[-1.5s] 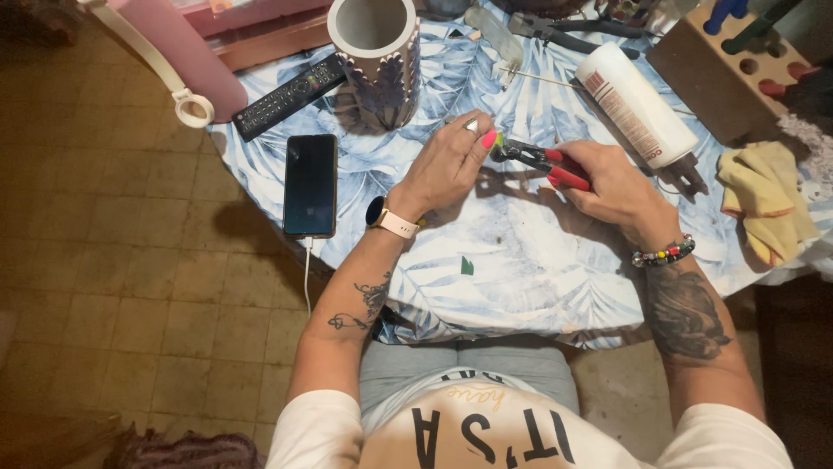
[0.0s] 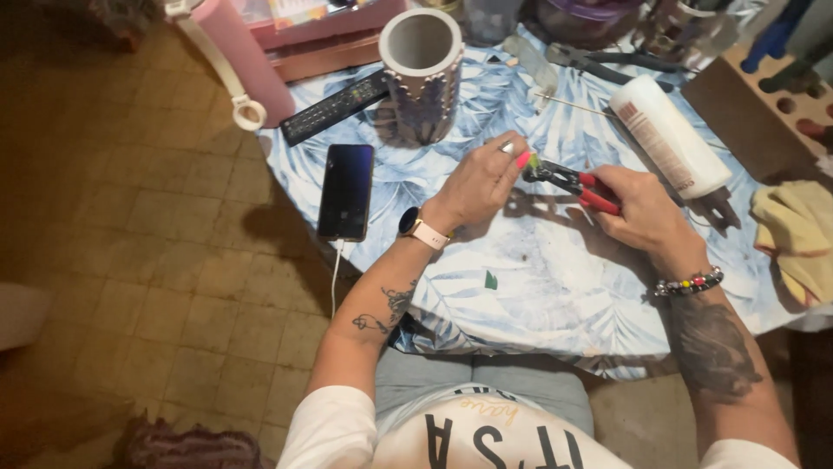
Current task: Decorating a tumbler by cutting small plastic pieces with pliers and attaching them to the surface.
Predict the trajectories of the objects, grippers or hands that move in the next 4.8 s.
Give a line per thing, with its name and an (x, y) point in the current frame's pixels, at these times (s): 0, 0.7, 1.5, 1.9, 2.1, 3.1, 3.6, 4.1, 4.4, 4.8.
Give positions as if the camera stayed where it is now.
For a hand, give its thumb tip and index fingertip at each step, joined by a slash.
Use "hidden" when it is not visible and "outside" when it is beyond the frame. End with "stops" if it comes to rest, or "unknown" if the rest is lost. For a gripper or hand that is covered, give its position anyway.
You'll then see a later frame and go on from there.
red-handled cutting pliers: (570, 181) (572, 179) (571, 175) (586, 162) (587, 171) (572, 179) stops
right hand: (585, 203)/(595, 198) (588, 201)/(589, 188) (597, 205)/(589, 171) (620, 184)/(629, 143) (601, 195)/(599, 165) (584, 210)/(582, 172) stops

